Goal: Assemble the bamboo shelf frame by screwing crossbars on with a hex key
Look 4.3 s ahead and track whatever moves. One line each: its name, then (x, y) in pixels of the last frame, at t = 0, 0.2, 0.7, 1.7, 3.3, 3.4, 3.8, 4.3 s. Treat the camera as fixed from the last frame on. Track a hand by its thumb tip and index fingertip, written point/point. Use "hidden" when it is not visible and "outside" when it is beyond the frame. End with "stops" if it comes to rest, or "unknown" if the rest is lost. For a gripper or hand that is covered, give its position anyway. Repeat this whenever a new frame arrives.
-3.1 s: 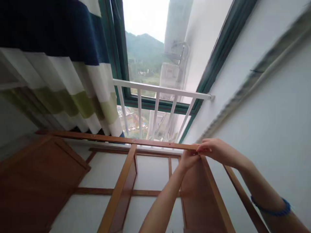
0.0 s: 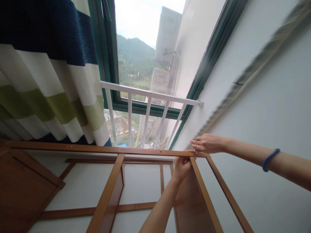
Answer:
left hand: (196, 159)/(195, 152) (196, 159)/(195, 153) (196, 157)/(194, 152) (193, 155)/(193, 153) (179, 174)/(176, 167) (175, 184)/(173, 178) (169, 209)/(166, 201) outside/(198, 215)

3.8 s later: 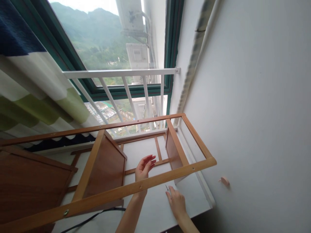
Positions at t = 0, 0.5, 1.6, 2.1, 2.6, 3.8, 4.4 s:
metal hex key: hidden hidden (225, 157) (224, 156) (222, 156) (209, 171) (214, 169)
silver screw: (167, 188) hidden (213, 143) (214, 143) (208, 144) hidden (194, 167)
left hand: (152, 161)/(151, 157) (182, 180)/(172, 157) (198, 176)/(189, 159) (201, 172)/(189, 159) unknown
right hand: (167, 194)/(169, 191) (176, 190)/(176, 190) (219, 150)/(215, 148) (220, 149)/(216, 147) (214, 150)/(211, 148) (192, 162)/(198, 170) (195, 166)/(199, 170)

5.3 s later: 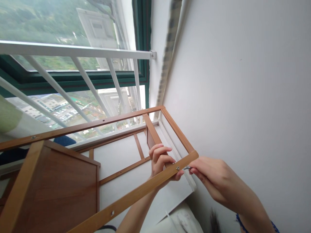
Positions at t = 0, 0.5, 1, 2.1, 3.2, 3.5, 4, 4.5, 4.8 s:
metal hex key: (188, 168) (180, 168) (181, 168) (190, 177) (165, 172) (170, 158) (174, 155) (179, 166) (179, 167)
left hand: (184, 171)/(173, 162) (184, 170)/(174, 163) (184, 171)/(174, 163) (178, 176)/(179, 170) (179, 174)/(174, 164) (182, 175)/(167, 163) (181, 175)/(173, 163) stops
right hand: (195, 171)/(194, 178) (189, 172)/(189, 180) (188, 171)/(189, 180) (196, 181)/(185, 183) (175, 172)/(169, 175) (174, 163)/(164, 162) (181, 163)/(172, 165) (183, 164)/(181, 166) (185, 166)/(184, 169)

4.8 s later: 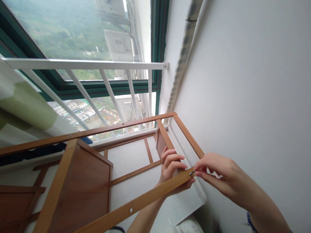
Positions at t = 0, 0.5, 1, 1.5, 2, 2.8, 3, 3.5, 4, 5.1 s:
metal hex key: (193, 172) (200, 187) (178, 171) (188, 156) (193, 173) (198, 190) (196, 193) (191, 193) (182, 159) (199, 182)
right hand: (198, 172)/(197, 175) (208, 189)/(197, 188) (187, 173)/(188, 179) (189, 168)/(189, 175) (198, 170)/(191, 175) (200, 184)/(192, 186) (198, 187)/(192, 187) (195, 183)/(192, 186) (186, 164)/(178, 162) (208, 202)/(209, 206)

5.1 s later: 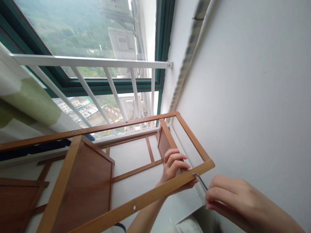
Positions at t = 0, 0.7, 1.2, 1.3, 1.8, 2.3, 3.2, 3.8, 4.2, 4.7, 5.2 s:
metal hex key: (202, 183) hidden hidden hidden (195, 163) (204, 176) hidden (199, 172) (203, 184) (182, 178) hidden
left hand: (197, 180)/(188, 168) (185, 183)/(186, 167) unknown
right hand: (211, 203)/(212, 207) (173, 189)/(183, 185) (172, 165)/(176, 166) (173, 162)/(179, 165) (195, 153)/(196, 160) (215, 183)/(220, 188) (177, 161)/(178, 163) (207, 169)/(204, 172) (210, 198)/(213, 199) (182, 196)/(191, 194) (180, 166)/(179, 176)

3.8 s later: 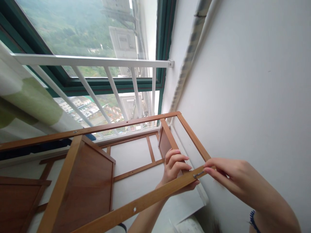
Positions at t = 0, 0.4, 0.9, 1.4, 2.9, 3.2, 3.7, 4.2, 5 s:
metal hex key: (200, 173) (205, 186) (183, 179) hidden (197, 168) (198, 170) (200, 173) (205, 174) (205, 178)
left hand: (200, 184)/(190, 169) (199, 183)/(190, 170) (188, 173)/(189, 170) (196, 180)/(189, 165) (198, 179)/(188, 169) (197, 178)/(186, 170) (199, 180)/(186, 171) (196, 175)/(185, 172) (196, 178)/(186, 171)
right hand: (209, 171)/(206, 173) (212, 200)/(215, 201) (183, 199)/(193, 196) (182, 168)/(181, 177) (200, 175)/(195, 162) (197, 177)/(197, 165) (198, 176)/(204, 175) (200, 177)/(205, 177) (201, 179)/(207, 182)

